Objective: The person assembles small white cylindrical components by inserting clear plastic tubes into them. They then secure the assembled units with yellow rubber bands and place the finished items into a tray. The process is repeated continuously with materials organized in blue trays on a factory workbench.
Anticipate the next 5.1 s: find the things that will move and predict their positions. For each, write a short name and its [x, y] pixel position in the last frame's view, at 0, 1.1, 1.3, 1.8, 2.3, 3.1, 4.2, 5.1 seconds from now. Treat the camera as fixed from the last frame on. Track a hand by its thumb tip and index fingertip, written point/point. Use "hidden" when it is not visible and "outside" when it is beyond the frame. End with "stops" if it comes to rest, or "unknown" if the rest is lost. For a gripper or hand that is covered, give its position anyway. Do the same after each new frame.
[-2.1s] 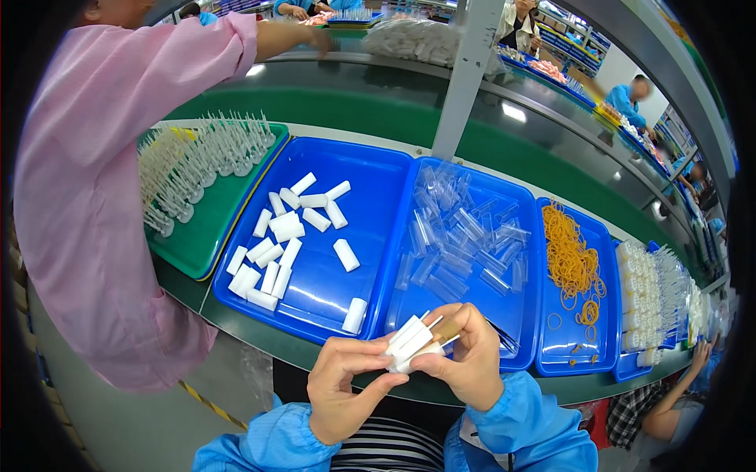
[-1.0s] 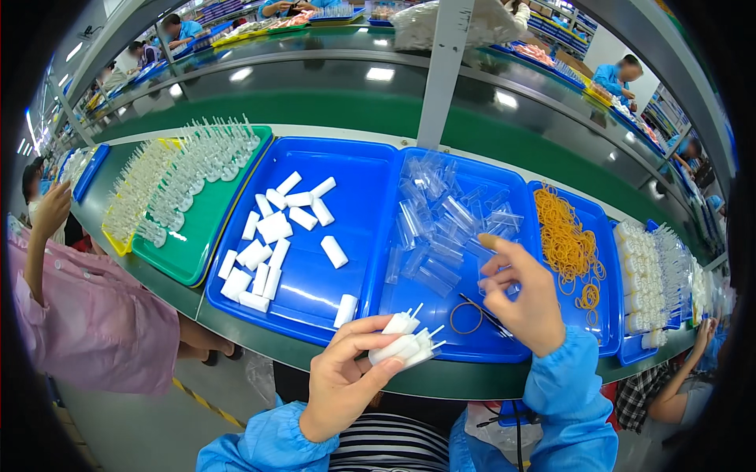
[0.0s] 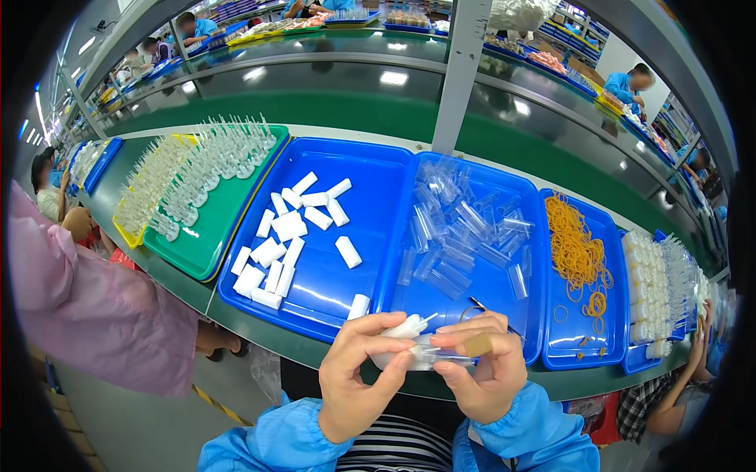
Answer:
white cylindrical pin assembly: [409, 341] [416, 349] [424, 354] [414, 343] [406, 343] [396, 341] [425, 356] [412, 343]
clear plastic tube: [517, 281] [517, 281] [517, 281] [509, 277] [455, 317] [431, 342] hidden hidden
clear plastic tube: [493, 255] [493, 255] [493, 255] [493, 255] [493, 255] [493, 255] [493, 255] [483, 307]
left hand: [407, 356]/[407, 339] [406, 383]/[392, 350] [410, 390]/[411, 352] [410, 370]/[410, 340] [404, 367]/[402, 343] [397, 359]/[398, 336] [407, 392]/[407, 351] [402, 367]/[404, 341]
right hand: [431, 362]/[455, 343] [429, 372]/[439, 334] [435, 383]/[436, 341] [508, 299]/[510, 274] [448, 330]/[459, 288] [426, 352]/[441, 327] [436, 385]/[440, 350] [470, 324]/[483, 276]

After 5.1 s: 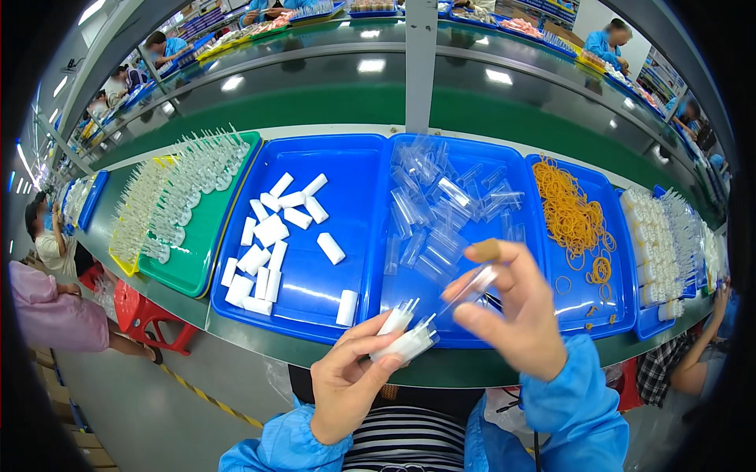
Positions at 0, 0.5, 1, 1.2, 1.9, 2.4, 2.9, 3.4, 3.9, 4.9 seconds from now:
white cylindrical pin assembly: [404, 334] [395, 339] [396, 332] [406, 334] [414, 346] [396, 349] [384, 338] [388, 339] [394, 344] [395, 321]
clear plastic tube: [470, 290] [434, 337] [432, 329] [432, 336] hidden hidden hidden hidden hidden hidden
clear plastic tube: [431, 271] [431, 271] [431, 271] [431, 271] [431, 271] [431, 271] [426, 274] [430, 325] [428, 335] hidden
left hand: [398, 360]/[396, 333] [396, 362]/[396, 339] [403, 351]/[401, 328] [410, 353]/[408, 330] [402, 377]/[386, 354] [389, 370]/[387, 340] [382, 365]/[373, 337] [389, 363]/[386, 336] [395, 364]/[390, 341] [413, 367]/[387, 310]
right hand: [459, 310]/[468, 256] [419, 352]/[426, 324] [425, 344]/[431, 322] [438, 343]/[440, 319] [427, 370]/[441, 336] [451, 330]/[452, 307] [436, 293]/[433, 270] [414, 344]/[437, 296] [416, 349]/[441, 305] [412, 349]/[432, 268]

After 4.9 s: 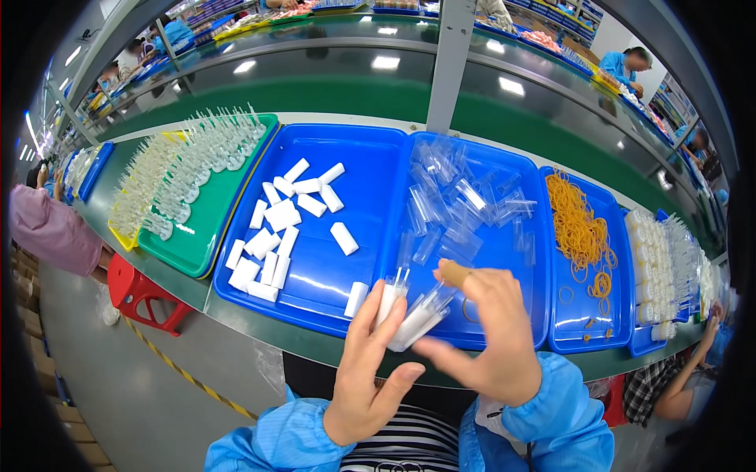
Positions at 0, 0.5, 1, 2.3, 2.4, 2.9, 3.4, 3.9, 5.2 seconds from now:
white cylindrical pin assembly: [409, 316] [426, 329] [432, 350] [384, 357] [392, 352] [401, 336] [455, 383] [461, 369] [432, 371]
yellow rubber band: [469, 310] hidden hidden [439, 351] [449, 356] [387, 347] hidden hidden [432, 379]
left hand: [423, 364]/[400, 305] [421, 376]/[393, 304] [419, 371]/[418, 322] [439, 369]/[418, 351] [441, 371]/[422, 356] [432, 364]/[427, 341] [484, 411]/[485, 342] [458, 376]/[445, 307] [426, 394]/[415, 342]
right hand: [423, 346]/[451, 266] [423, 355]/[435, 290] [427, 380]/[433, 326] [452, 353]/[457, 331] [475, 332]/[479, 282] [473, 395]/[466, 333] [495, 303]/[495, 224] [427, 397]/[443, 357] [447, 395]/[445, 330]

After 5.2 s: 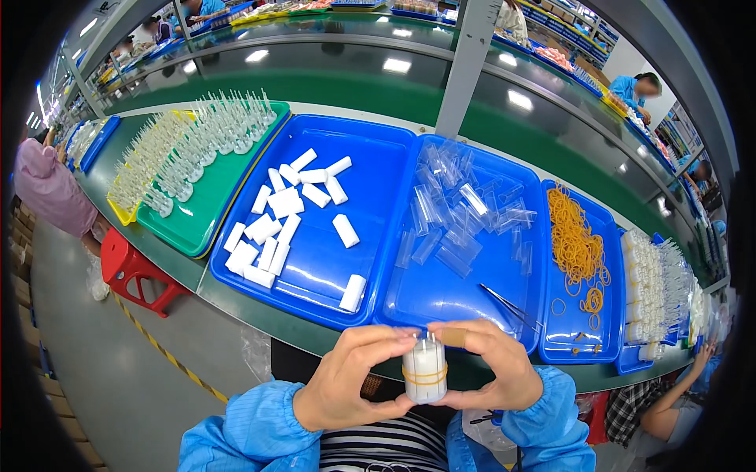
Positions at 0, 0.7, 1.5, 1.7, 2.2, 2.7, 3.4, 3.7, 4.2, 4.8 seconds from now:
white cylindrical pin assembly: [424, 369] [398, 358] [405, 373] stops
yellow rubber band: [424, 376] [395, 367] [397, 380] [399, 380] [399, 380] [398, 378] [403, 383] [405, 383] [405, 376] [401, 378]
dark metal tweezers: [510, 306] [510, 306] [487, 321] [475, 321] [474, 319] [491, 328] [490, 335] [479, 367] [500, 324] [485, 332]
left hand: [415, 393]/[410, 338] [410, 381]/[402, 316] [428, 395]/[426, 337] [428, 394]/[426, 335] [430, 392]/[425, 335] [428, 389]/[423, 335] [430, 394]/[424, 329] [429, 395]/[424, 330] [427, 401]/[419, 334] [426, 394]/[425, 339]
right hand: [436, 395]/[440, 329] [484, 332]/[492, 296] [456, 339]/[454, 322] [447, 342]/[447, 330] [455, 332]/[447, 320] [465, 334]/[460, 326] [452, 349]/[454, 336] [439, 366]/[448, 350] [494, 324]/[483, 315] [453, 352]/[453, 335]

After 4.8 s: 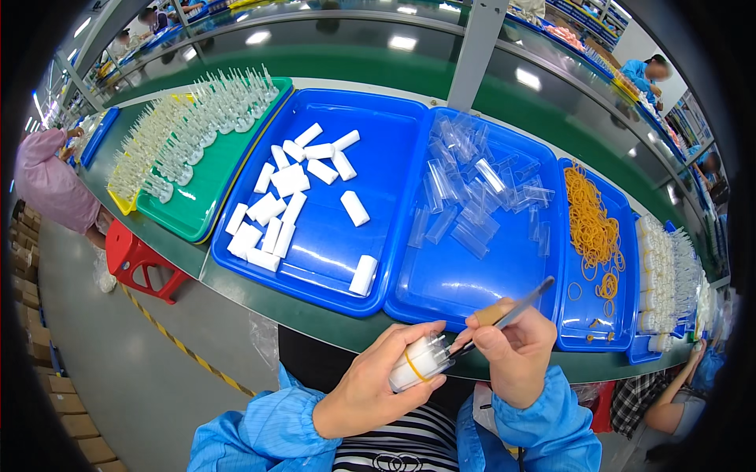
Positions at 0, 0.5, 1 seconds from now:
white cylindrical pin assembly: [421, 362] [423, 362] [425, 345]
dark metal tweezers: [504, 319] [514, 320] [502, 279]
left hand: [440, 383]/[439, 324] [443, 385]/[440, 326] [439, 375]/[431, 303]
right hand: [470, 339]/[471, 320] [475, 339]/[479, 320] [497, 291]/[501, 274]

